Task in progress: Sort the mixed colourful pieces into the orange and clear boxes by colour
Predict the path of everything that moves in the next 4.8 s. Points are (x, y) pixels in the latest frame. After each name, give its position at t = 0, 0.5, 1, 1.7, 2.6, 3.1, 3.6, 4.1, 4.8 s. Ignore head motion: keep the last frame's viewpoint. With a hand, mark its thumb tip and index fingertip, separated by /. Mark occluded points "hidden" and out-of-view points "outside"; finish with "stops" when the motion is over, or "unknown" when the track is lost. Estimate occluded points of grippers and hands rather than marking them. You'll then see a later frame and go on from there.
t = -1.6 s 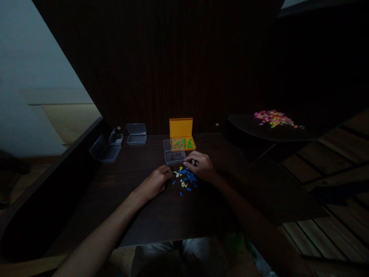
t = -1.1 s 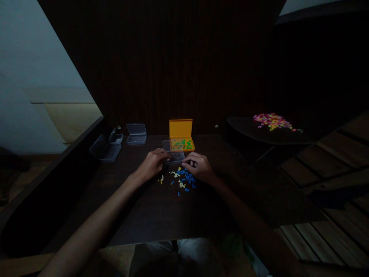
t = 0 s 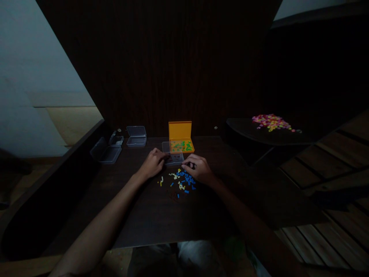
left hand: (162, 160)/(169, 156) (168, 164)/(172, 158) (172, 166)/(172, 159) (172, 165)/(172, 155) (170, 165)/(165, 161) (170, 165)/(166, 162) (170, 166)/(166, 166) (169, 167)/(167, 164) (168, 164)/(169, 160)

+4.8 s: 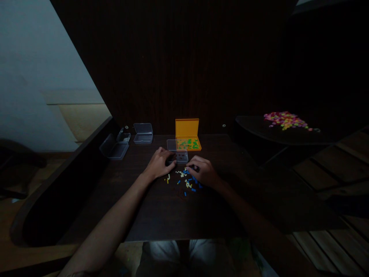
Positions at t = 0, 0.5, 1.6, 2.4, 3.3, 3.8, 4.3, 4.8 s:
right hand: (187, 168)/(185, 168) (187, 168)/(185, 169) (187, 169)/(185, 169) (187, 168)/(186, 169) (183, 156)/(181, 156) (183, 156)/(181, 157) (186, 156)/(183, 156) (187, 153)/(183, 153)

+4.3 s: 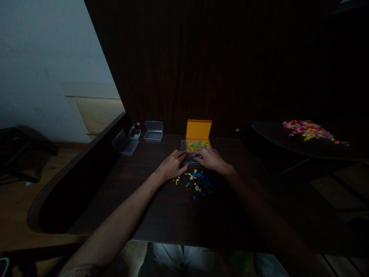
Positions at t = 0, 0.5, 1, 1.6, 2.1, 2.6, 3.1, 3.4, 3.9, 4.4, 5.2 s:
left hand: (188, 165)/(188, 158) (188, 164)/(187, 161) (188, 165)/(186, 161) (188, 165)/(186, 161) (188, 165)/(188, 160) (188, 164)/(187, 157) (187, 164)/(188, 152) (187, 164)/(188, 152) (185, 163)/(187, 155) (190, 207)/(187, 185) (194, 204)/(192, 195)
right hand: (196, 157)/(192, 157) (197, 154)/(193, 154) (198, 156)/(194, 157) (203, 157)/(199, 158) (204, 161)/(199, 160) (204, 163)/(197, 160) (207, 162)/(200, 158) (190, 183)/(186, 180) (195, 199)/(192, 196) (196, 198)/(197, 199) (202, 178)/(200, 180)

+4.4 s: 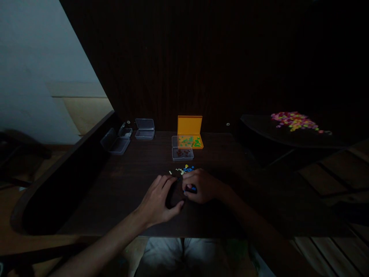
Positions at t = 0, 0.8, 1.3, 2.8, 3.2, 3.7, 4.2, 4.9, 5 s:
left hand: (180, 201)/(178, 180) (184, 199)/(183, 189) (183, 197)/(184, 193) (180, 192)/(182, 195) (172, 191)/(180, 194) (173, 192)/(179, 193) stops
right hand: (187, 193)/(187, 193) (191, 173)/(190, 175) (193, 169)/(191, 171) (192, 169)/(189, 171) (192, 170)/(189, 171) (186, 182)/(184, 182) (185, 180)/(185, 183) (193, 159)/(193, 162) (194, 157)/(193, 159)

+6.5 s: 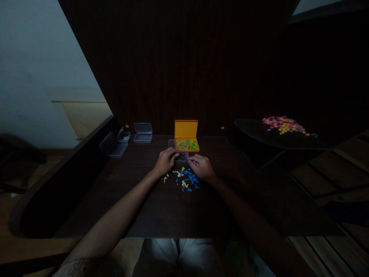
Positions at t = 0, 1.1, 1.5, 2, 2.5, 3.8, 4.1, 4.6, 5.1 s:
left hand: (178, 154)/(181, 155) (175, 155)/(181, 154) (171, 165)/(179, 165) (169, 172)/(181, 176) (176, 181)/(190, 186) (178, 184)/(190, 189) (177, 180)/(186, 182) (179, 183)/(185, 192) (178, 180)/(184, 186)
right hand: (190, 161)/(186, 162) (190, 163)/(186, 163) (189, 175)/(186, 176) (187, 179)/(186, 180) (189, 183)/(188, 184) (196, 191)/(187, 186) (196, 192)/(189, 187) (192, 191)/(189, 190) (193, 189)/(186, 190)

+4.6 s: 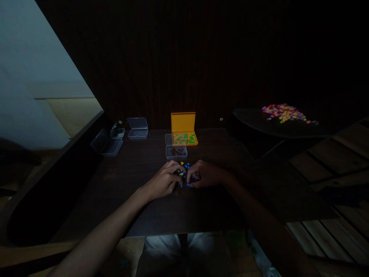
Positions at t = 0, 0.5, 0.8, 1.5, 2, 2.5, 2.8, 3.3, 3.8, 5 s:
bunch of small pale yellow pieces: (180, 174) (179, 171) (180, 170) (181, 172) (171, 171) (166, 172) stops
left hand: (178, 179)/(184, 187) (177, 176)/(183, 181) (176, 175)/(184, 178) (186, 186)/(192, 184) (193, 198)/(198, 181) (193, 197)/(198, 181) (194, 198)/(199, 181) (195, 197)/(199, 180) (191, 192)/(195, 176) (193, 192)/(195, 176)
right hand: (192, 185)/(188, 185) (193, 184)/(186, 184) (195, 172)/(189, 171) (198, 181)/(199, 178) (200, 177)/(195, 178) (200, 175)/(194, 178) (201, 176)/(193, 178) (201, 175)/(195, 178) (203, 173)/(198, 174) (201, 180)/(203, 176)

